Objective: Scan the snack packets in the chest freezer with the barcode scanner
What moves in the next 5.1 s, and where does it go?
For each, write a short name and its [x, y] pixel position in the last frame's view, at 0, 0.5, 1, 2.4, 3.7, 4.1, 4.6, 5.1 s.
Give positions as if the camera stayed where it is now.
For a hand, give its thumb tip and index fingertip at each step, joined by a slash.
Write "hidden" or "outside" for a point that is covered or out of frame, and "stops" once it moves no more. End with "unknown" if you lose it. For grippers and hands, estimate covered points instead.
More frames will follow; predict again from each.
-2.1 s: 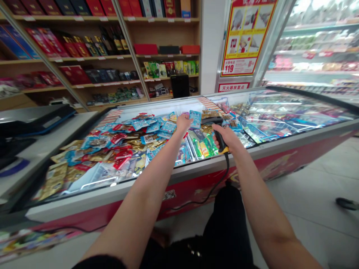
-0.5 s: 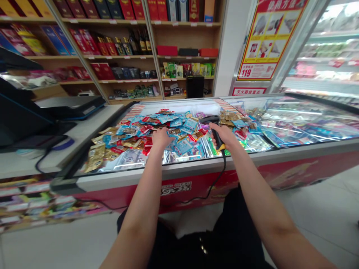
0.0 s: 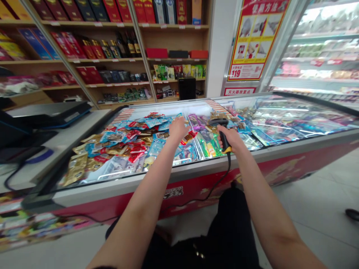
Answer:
black and yellow barcode scanner: [222, 132] [244, 134] [255, 125] [242, 142] [238, 137] [236, 132] [211, 130] [208, 132]
red snack packet: hidden hidden hidden hidden [220, 118] [205, 110] [189, 118] [187, 119]
left hand: [189, 127]/[185, 121] [215, 117]/[209, 117] [226, 116]/[221, 114] [219, 117]/[219, 117] [218, 124]/[215, 122] [203, 115]/[201, 115] [188, 123]/[186, 124] [185, 125]/[183, 125]
right hand: [217, 127]/[218, 132] [240, 127]/[241, 133] [257, 119]/[252, 122] [243, 136]/[238, 139] [238, 133]/[235, 136] [233, 128]/[233, 132] [203, 128]/[209, 132] [198, 130]/[205, 135]

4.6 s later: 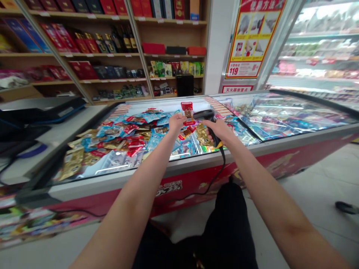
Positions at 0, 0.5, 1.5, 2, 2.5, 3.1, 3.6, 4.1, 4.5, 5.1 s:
black and yellow barcode scanner: [210, 123] [207, 126] [220, 125] [227, 125] [223, 122] [217, 122] [221, 122] [214, 122] stops
gold foil snack packet: hidden hidden [205, 133] [210, 129] [202, 125] [193, 120] [193, 120] [191, 120] stops
left hand: [186, 118]/[184, 119] [183, 120]/[182, 120] [174, 128]/[170, 125] [209, 138]/[203, 128] unknown
right hand: [201, 121]/[208, 126] [197, 124]/[204, 129] [212, 122]/[217, 128] [219, 123]/[224, 127] [216, 119]/[221, 125] [210, 120]/[214, 126] [215, 118]/[218, 124] [206, 122]/[212, 127] stops

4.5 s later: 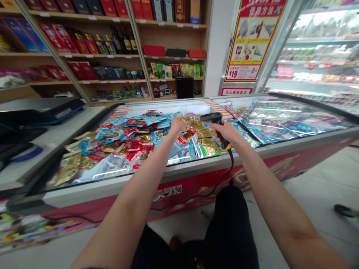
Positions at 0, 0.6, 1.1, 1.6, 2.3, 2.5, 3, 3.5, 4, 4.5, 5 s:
black and yellow barcode scanner: [217, 126] [214, 126] [210, 125] [217, 126] [231, 131] [231, 130] [226, 127] [208, 124] [198, 123] [192, 124] [197, 124]
gold foil snack packet: [191, 122] [189, 122] [159, 130] [156, 136] stops
gold foil snack packet: hidden hidden hidden [203, 132] [210, 127] [209, 126] [198, 121] [183, 121] [173, 122] [170, 123] [174, 123]
left hand: [190, 124]/[188, 122] [188, 124]/[186, 121] [161, 128]/[154, 120] [177, 126]/[174, 120] [205, 134]/[201, 124] [203, 130]/[202, 124] [193, 123]/[192, 120] [179, 123]/[178, 120] [170, 125]/[169, 122] stops
right hand: [209, 125]/[215, 130] [207, 126]/[213, 131] [202, 123]/[207, 128] [209, 124]/[215, 128] [224, 128]/[228, 132] [224, 128]/[227, 131] [219, 124]/[223, 129] [200, 125]/[206, 128] [191, 126]/[196, 129] [186, 126]/[190, 129] [192, 125]/[195, 127]

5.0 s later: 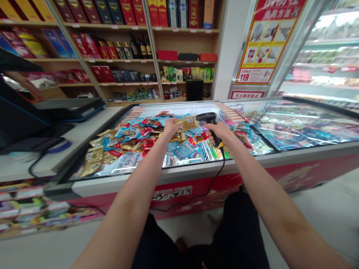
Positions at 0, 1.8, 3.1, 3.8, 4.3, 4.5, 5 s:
black and yellow barcode scanner: [211, 126] [235, 131] [233, 124] [236, 127] [244, 130] [243, 130] [234, 127]
gold foil snack packet: [187, 124] [177, 129] stops
large blue snack packet: hidden hidden [220, 127] [220, 127] [220, 126] [221, 129] [208, 119]
right hand: [205, 126]/[209, 129] [230, 128]/[232, 130] [226, 124]/[230, 125] [228, 126]/[232, 129] [236, 128]/[240, 133] [235, 128]/[239, 132] [225, 126]/[231, 130]

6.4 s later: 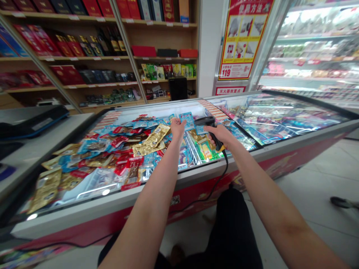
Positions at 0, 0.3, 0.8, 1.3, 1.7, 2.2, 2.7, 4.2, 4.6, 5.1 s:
black and yellow barcode scanner: [211, 129] [205, 126] [208, 125] [238, 123] [224, 120] [219, 114] [215, 107] [201, 113] [202, 113] [212, 108]
large blue snack packet: [186, 121] [177, 121] [123, 132] [136, 138] stops
small blue snack packet: hidden hidden hidden [202, 128] [201, 122] [198, 118] [194, 115] [181, 111] [181, 110] hidden
left hand: [185, 121]/[180, 121] [176, 120]/[171, 115] [143, 133]/[138, 125] [224, 149]/[213, 129] [219, 141]/[210, 124] [200, 118]/[193, 119] [193, 119]/[192, 120] [181, 114]/[181, 115] [181, 114]/[181, 115] [163, 112]/[160, 110]
right hand: [203, 128]/[210, 133] [198, 123]/[202, 127] [201, 125]/[205, 127] [235, 121]/[234, 121] [220, 119]/[220, 121] unknown

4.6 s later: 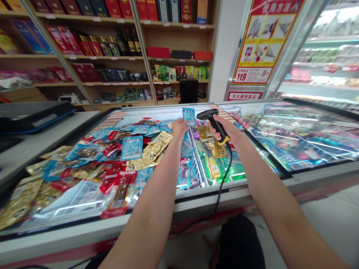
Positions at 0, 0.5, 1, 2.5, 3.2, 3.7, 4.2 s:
black and yellow barcode scanner: [214, 123] [226, 118] [230, 118] [216, 122] stops
gold foil snack packet: hidden [206, 132] [206, 132] [191, 124] [191, 124] [189, 121] hidden
left hand: [189, 120]/[188, 121] [168, 118]/[166, 115] [180, 125]/[175, 123] [189, 123]/[188, 120] [187, 123]/[186, 120] [184, 122]/[183, 119] [161, 124]/[159, 120]
right hand: [212, 115]/[211, 124] [225, 110]/[221, 118] [230, 109]/[225, 117] [213, 118]/[216, 126] [213, 119]/[216, 126] [213, 119]/[217, 127] [217, 116]/[218, 124]

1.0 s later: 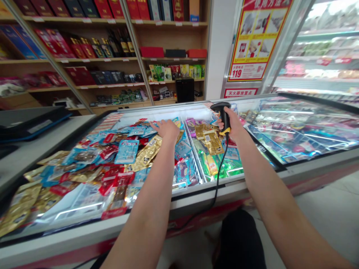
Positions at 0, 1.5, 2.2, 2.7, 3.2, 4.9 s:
black and yellow barcode scanner: [224, 115] [211, 120] [211, 121] [211, 120] [213, 118] [222, 117]
gold foil snack packet: [203, 130] [187, 123] [187, 123] [184, 120] hidden hidden
left hand: [176, 124]/[172, 123] [185, 122]/[184, 119] [183, 122]/[182, 119] [180, 121]/[179, 118] [158, 125]/[155, 120] [200, 131]/[201, 130]
right hand: [224, 107]/[220, 114] [208, 116]/[211, 124] [208, 117]/[211, 124] [208, 117]/[212, 124] [211, 114]/[213, 122] [217, 112]/[218, 117]

